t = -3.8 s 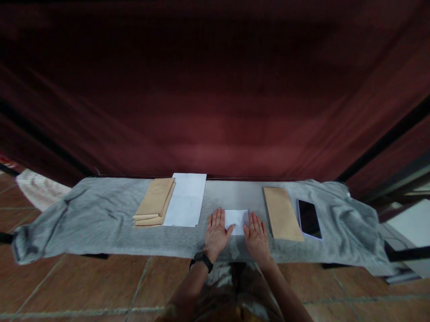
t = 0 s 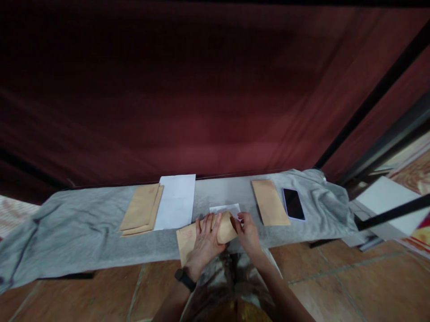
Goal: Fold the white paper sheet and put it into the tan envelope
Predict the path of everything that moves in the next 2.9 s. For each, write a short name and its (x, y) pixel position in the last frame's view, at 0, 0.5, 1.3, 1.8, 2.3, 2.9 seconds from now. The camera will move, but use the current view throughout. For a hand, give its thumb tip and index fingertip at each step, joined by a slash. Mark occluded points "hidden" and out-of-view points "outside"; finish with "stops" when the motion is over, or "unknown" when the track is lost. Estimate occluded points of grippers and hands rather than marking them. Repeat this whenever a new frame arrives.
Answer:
folded white paper: (225, 209) (225, 209) (225, 209) (227, 214) (232, 213) (237, 217)
tan envelope: (204, 236) (209, 240) (215, 234) (196, 235) (195, 235) (199, 232)
left hand: (222, 242)/(220, 214) (228, 251)/(229, 223) (215, 247)/(216, 221) (195, 247)/(191, 222) (195, 249)/(189, 223) (197, 246)/(193, 219)
right hand: (236, 221)/(235, 219) (227, 233)/(225, 233) (234, 222)/(231, 226) (235, 221)/(239, 215) (242, 213)/(242, 213) (246, 217)/(245, 218)

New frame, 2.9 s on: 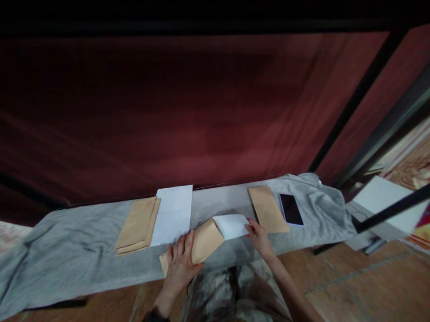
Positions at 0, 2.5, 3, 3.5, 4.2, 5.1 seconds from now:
tan envelope: (198, 245) (215, 242) (209, 238) stops
left hand: (196, 260)/(191, 232) (210, 252)/(219, 227) (224, 255)/(226, 230) (228, 253)/(224, 230) (229, 253)/(225, 231) (230, 254)/(226, 233)

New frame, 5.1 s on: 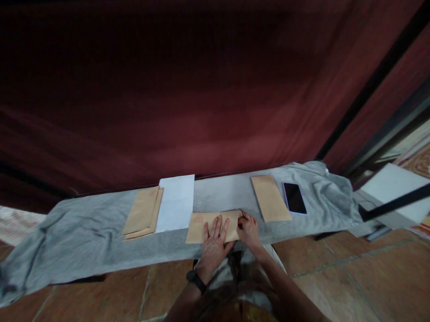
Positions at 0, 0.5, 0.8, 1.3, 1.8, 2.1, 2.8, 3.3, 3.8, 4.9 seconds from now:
tan envelope: (214, 226) (214, 226) (215, 226) (215, 226) (215, 226) (215, 226) (215, 228) (222, 215) (233, 208) (231, 206)
right hand: (241, 226)/(235, 224) (241, 225)/(237, 224) (243, 227)/(239, 225) (242, 222)/(240, 222) (242, 219)/(240, 220) (242, 221)/(241, 220) (246, 222)/(242, 212) (249, 218)/(250, 222) (242, 229)/(243, 232) (246, 233)/(243, 222)

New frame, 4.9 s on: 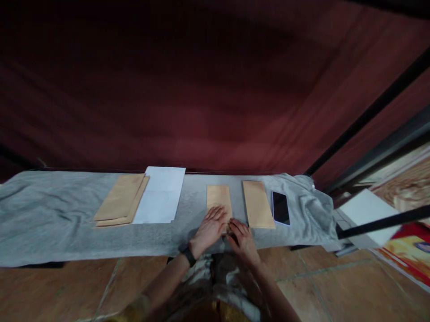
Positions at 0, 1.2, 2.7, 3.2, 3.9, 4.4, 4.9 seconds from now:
left hand: (224, 224)/(227, 216) (222, 232)/(226, 220) (232, 203)/(230, 191) (215, 228)/(216, 215) (211, 227)/(207, 211) (215, 229)/(212, 225) (220, 227)/(220, 223)
right hand: (229, 237)/(228, 225) (228, 231)/(228, 226) (222, 245)/(219, 230) (223, 244)/(219, 231) (222, 245)/(220, 230) (224, 236)/(222, 224) (234, 222)/(227, 222)

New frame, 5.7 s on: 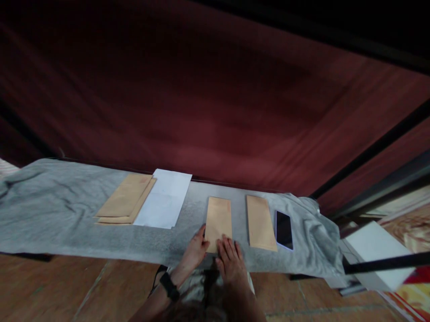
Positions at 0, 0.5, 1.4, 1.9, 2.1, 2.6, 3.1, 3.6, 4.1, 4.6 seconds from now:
left hand: (209, 243)/(209, 226) (225, 226)/(226, 215) (228, 220)/(232, 209) (225, 236)/(230, 225) (218, 253)/(222, 235) (210, 272)/(217, 249) (217, 249)/(220, 234) (226, 224)/(227, 210) (231, 215)/(231, 203) (223, 237)/(229, 226)
right hand: (221, 257)/(218, 241) (221, 260)/(218, 242) (219, 261)/(217, 241) (217, 264)/(217, 244) (218, 266)/(217, 244) (222, 271)/(219, 248) (223, 263)/(220, 245) stops

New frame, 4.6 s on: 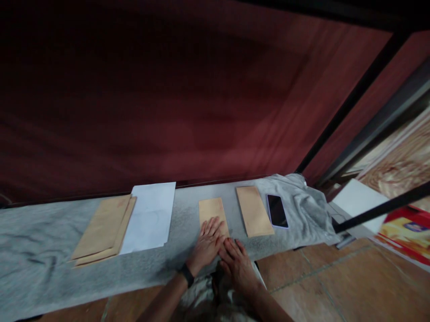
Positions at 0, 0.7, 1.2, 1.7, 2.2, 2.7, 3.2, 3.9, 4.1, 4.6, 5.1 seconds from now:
tan envelope: (213, 222) (213, 222) (213, 222) (213, 222) (213, 222) (213, 222) (213, 222) (213, 222) (213, 222) (213, 226) (205, 208)
left hand: (221, 237)/(224, 224) (215, 277)/(216, 252) (215, 277)/(218, 254) (212, 274)/(218, 254) (215, 270)/(218, 253) (232, 238)/(227, 223) (224, 216)/(219, 204) (212, 239)/(210, 224) (216, 262)/(221, 247) (217, 254)/(225, 243) (199, 226)/(206, 229)
right hand: (226, 263)/(217, 249) (229, 257)/(225, 241) (210, 219)/(212, 207) (212, 217)/(217, 205) (225, 260)/(224, 242) (227, 269)/(223, 252) (226, 266)/(223, 247) (225, 267)/(224, 247) (226, 265)/(224, 247) (234, 251)/(229, 241) (226, 250)/(225, 230)

